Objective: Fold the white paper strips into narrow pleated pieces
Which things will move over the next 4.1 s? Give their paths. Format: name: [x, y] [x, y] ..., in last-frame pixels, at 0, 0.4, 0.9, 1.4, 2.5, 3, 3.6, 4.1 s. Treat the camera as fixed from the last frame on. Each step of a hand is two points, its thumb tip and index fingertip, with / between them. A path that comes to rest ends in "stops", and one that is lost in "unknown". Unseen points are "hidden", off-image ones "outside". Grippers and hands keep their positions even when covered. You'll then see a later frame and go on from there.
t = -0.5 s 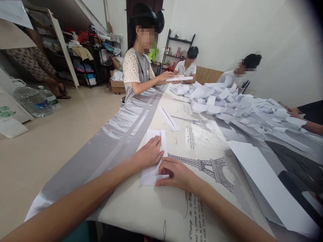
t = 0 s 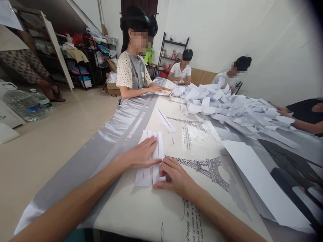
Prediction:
narrow folded white paper strip: [158, 158] [158, 158] [159, 159] [159, 159] [159, 159] [161, 132] [164, 118] [164, 118]
folded white paper strip with center seam: [145, 159] [145, 159] [145, 159] [145, 159] [145, 159] [145, 159] [145, 159] [153, 163]
left hand: [162, 161]/[161, 141] [158, 178]/[165, 154] [159, 179]/[163, 153] [159, 178]/[164, 154] [161, 183]/[164, 155] [166, 165]/[159, 140] [167, 167]/[160, 144] [168, 164]/[162, 145]
right hand: [153, 189]/[165, 179] [154, 188]/[164, 178] [166, 182]/[168, 185] [167, 183]/[169, 190] [158, 214]/[160, 188] [170, 154]/[167, 152] [183, 133]/[182, 127] unknown

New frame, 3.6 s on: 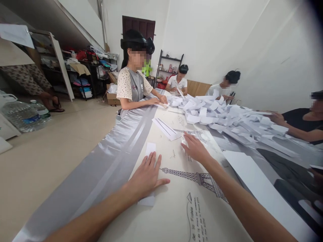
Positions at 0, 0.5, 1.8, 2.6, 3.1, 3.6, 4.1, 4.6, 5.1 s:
folded white paper strip with center seam: [148, 175] [157, 178] [159, 181] [160, 181] [161, 182] [164, 181] stops
left hand: [171, 181]/[163, 156] [172, 178]/[165, 158] [169, 172]/[168, 164] [163, 166]/[165, 161] [163, 167]/[164, 161] [164, 166]/[166, 160] [165, 165]/[165, 161] [168, 165]/[167, 164] [170, 165]/[169, 158]

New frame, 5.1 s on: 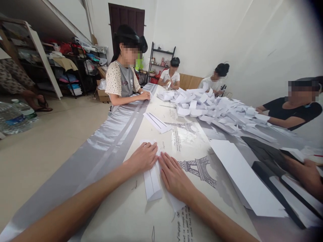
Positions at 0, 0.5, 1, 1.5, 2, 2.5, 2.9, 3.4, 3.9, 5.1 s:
folded white paper strip with center seam: [151, 170] [151, 170] [151, 170] [151, 170] [151, 170] [151, 170] [151, 170] [151, 170] [148, 176] [146, 178]
wide white paper strip: [166, 173] [165, 174] [166, 174] [167, 175] [167, 175] [169, 177] [171, 178] [172, 178] [164, 161] [191, 146]
left hand: [158, 156]/[158, 149] [157, 157]/[159, 147] [157, 157]/[159, 149] [158, 157]/[159, 148] [157, 157]/[162, 148] [154, 157]/[165, 152] [152, 158]/[168, 154] [157, 157]/[167, 157] [153, 151]/[151, 154] [163, 169]/[149, 172]
right hand: [163, 171]/[158, 158] [169, 183]/[163, 169] unknown

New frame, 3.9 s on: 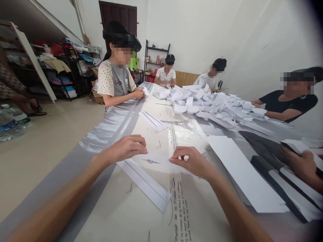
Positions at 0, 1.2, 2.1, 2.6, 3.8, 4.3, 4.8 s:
wide white paper strip: [159, 162] [187, 145] [167, 171] [168, 173] stops
left hand: [147, 151]/[145, 155] [159, 170]/[144, 174] [157, 166]/[154, 160] [157, 166]/[155, 158] [153, 164]/[153, 161] [154, 167]/[153, 162] [150, 162]/[144, 163]
right hand: [171, 160]/[174, 166] [189, 140]/[189, 134] [168, 164]/[163, 165] [169, 163]/[162, 159] [167, 166]/[161, 160] [158, 163]/[152, 151] [155, 170]/[150, 154]

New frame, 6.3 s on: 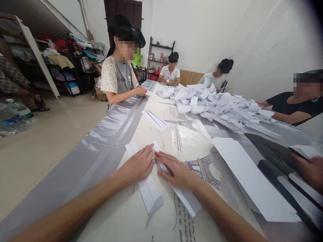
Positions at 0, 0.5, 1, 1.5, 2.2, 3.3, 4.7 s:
folded white paper strip with center seam: [144, 177] [142, 177] [142, 177] [142, 177] [142, 177] [142, 177] [137, 166]
left hand: [155, 161]/[156, 155] [154, 160]/[157, 152] [156, 163]/[159, 153] [166, 163]/[158, 155] [164, 164]/[157, 154] [163, 158]/[156, 155] [148, 143]/[151, 142]
right hand: [159, 173]/[153, 157] [163, 175]/[156, 161] [175, 202]/[166, 176] [188, 220]/[179, 198] [191, 231]/[181, 201] [171, 185]/[161, 177] [196, 230]/[182, 214]

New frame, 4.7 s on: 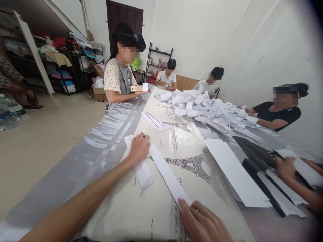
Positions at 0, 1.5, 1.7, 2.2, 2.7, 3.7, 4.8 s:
wide white paper strip: [168, 173] [175, 165] [175, 170] [173, 169] [175, 172] stops
left hand: [148, 142]/[150, 141] [157, 150]/[157, 152] [159, 158]/[159, 152] [159, 160]/[161, 156] [159, 161]/[160, 158] [158, 162]/[163, 153] [153, 155]/[157, 154]
right hand: [190, 214]/[178, 201] [166, 155]/[166, 153] [165, 160]/[166, 157] [169, 156]/[164, 152] [166, 158]/[158, 152] [165, 157]/[161, 147] [158, 166]/[155, 149]

